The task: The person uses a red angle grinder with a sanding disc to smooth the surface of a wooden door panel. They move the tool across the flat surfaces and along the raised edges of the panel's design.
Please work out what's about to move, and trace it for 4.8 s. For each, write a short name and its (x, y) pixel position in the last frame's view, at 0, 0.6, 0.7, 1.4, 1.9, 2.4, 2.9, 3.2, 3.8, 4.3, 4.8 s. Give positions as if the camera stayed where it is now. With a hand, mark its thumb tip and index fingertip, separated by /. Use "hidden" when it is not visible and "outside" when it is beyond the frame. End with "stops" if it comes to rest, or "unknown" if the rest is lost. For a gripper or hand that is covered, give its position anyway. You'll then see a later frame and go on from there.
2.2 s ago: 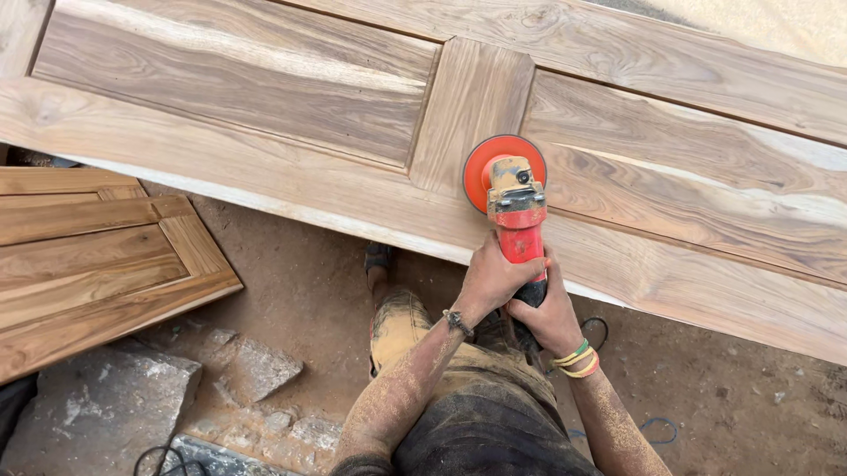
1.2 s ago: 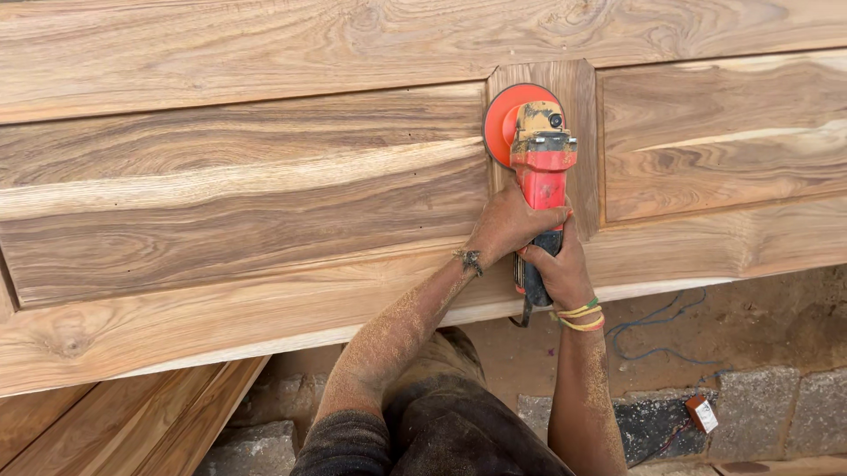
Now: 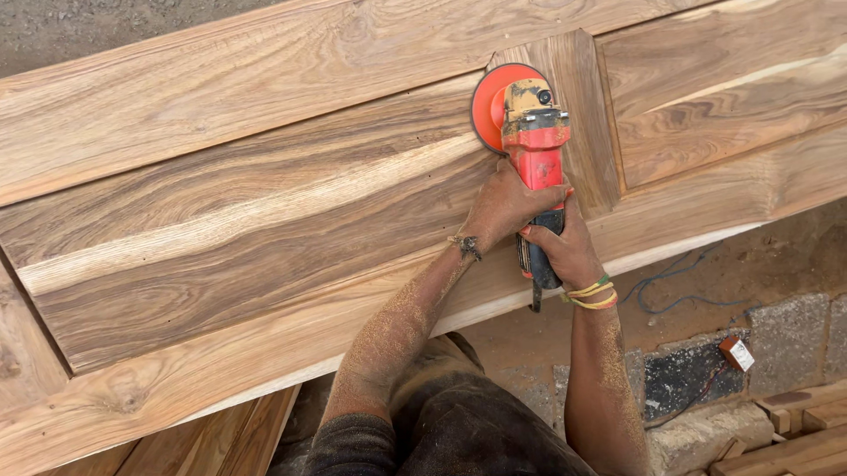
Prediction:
red angle grinder with sanding disc: (536, 153) (548, 215) (553, 226) (573, 291) (568, 119) (559, 220) (592, 302) (566, 178) (589, 206) (610, 289) (560, 129)
left hand: (569, 192)/(533, 170) (578, 255)/(534, 221) (581, 266)/(535, 233) (596, 335)/(554, 292) (594, 164)/(565, 157) (587, 265)/(543, 230) (610, 348)/(573, 303) (594, 221)/(558, 186) (620, 250)/(571, 216) (627, 336)/(582, 295) (589, 175)/(549, 145)
right hand: (527, 229)/(544, 193) (535, 288)/(552, 247) (538, 300)/(555, 257) (549, 356)/(569, 313) (551, 199)/(567, 163) (543, 295)/(559, 261) (562, 360)/(579, 327) (550, 252)/(561, 223) (573, 279)/(586, 246) (580, 351)/(594, 320) (546, 211)/(559, 172)

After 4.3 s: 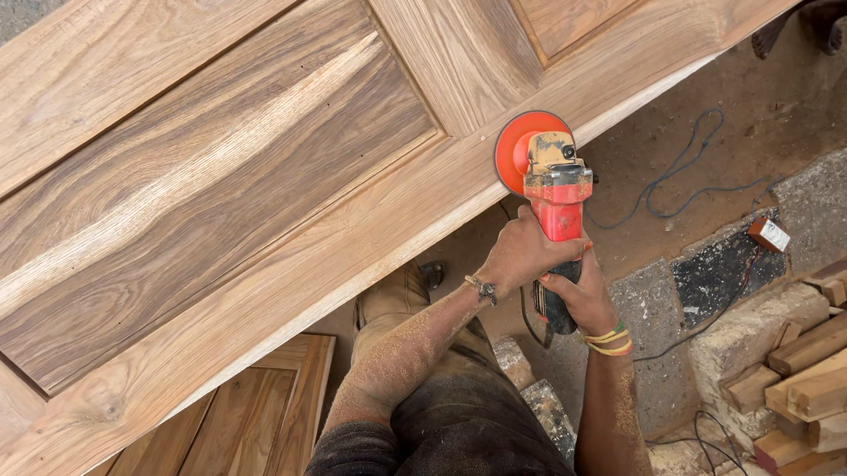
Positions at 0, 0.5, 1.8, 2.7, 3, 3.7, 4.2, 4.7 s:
red angle grinder with sanding disc: (560, 206) (454, 52) (568, 155) (530, 34) outside (565, 124) (557, 164) (451, 15)
left hand: (583, 248)/(539, 222) (490, 88)/(458, 76) (597, 191)/(564, 172) (568, 60)/(530, 61) (591, 26)/(548, 27) (600, 162)/(551, 142) (580, 196)/(551, 178) (490, 47)/(463, 57)
right hand: (541, 276)/(556, 244) (457, 136)/(468, 97) (552, 226)/(566, 192) (532, 112)/(541, 89) (547, 74)/(557, 54) (558, 199)/(568, 174) (539, 232)/(549, 209) (462, 105)/(472, 80)

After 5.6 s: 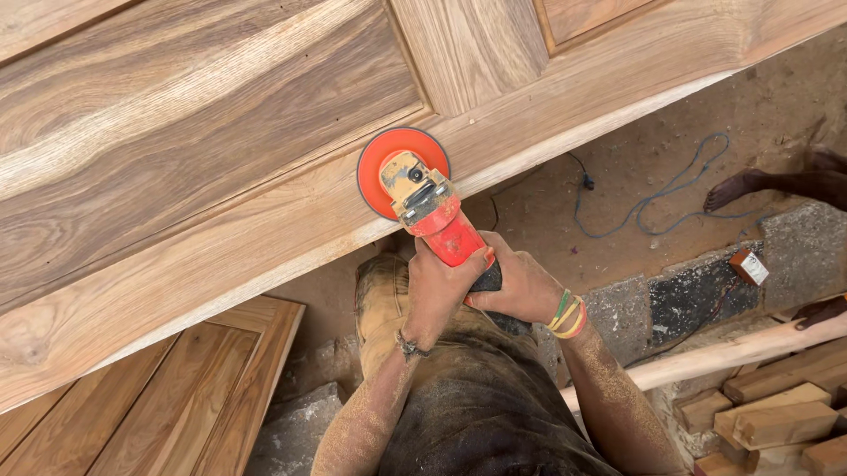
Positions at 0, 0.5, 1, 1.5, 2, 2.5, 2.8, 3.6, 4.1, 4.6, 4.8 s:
red angle grinder with sanding disc: (441, 225) (736, 162) (609, 223) (211, 327) (177, 240) (129, 185) (78, 159) (148, 169) (294, 187) (190, 184) (156, 181)
left hand: (487, 249)/(446, 228) (767, 215)/(691, 184) (638, 275)/(591, 235) (251, 322)/(250, 313) (210, 250)/(192, 240) (149, 199)/(150, 171) (52, 202)/(81, 162) (143, 211)/(173, 164) (337, 206)/(309, 179) (236, 192)/(217, 180) (207, 182)/(199, 173)
right hand: (468, 299)/(474, 233) (705, 244)/(708, 211) (596, 295)/(599, 264) (274, 367)/(260, 309) (247, 299)/(222, 234) (207, 264)/(187, 172) (212, 265)/(200, 184) (278, 273)/(268, 191) (331, 265)/(340, 182) (248, 259)/(234, 175) (222, 250)/(201, 169)

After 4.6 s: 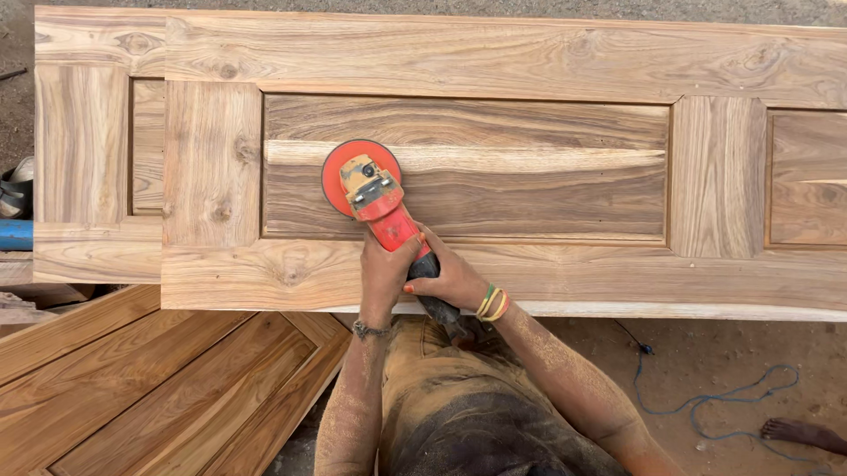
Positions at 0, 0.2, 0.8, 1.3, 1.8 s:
red angle grinder with sanding disc: (386, 217) (368, 206) (585, 206) (696, 273) (724, 364)
left hand: (418, 235)/(398, 221) (404, 220)/(391, 212) (618, 233)/(592, 221) (729, 319)/(711, 286) (725, 404)/(714, 365)
right hand: (408, 289)/(415, 223) (395, 274)/(398, 210) (589, 276)/(600, 229) (721, 382)/(657, 349) (712, 426)/(663, 374)

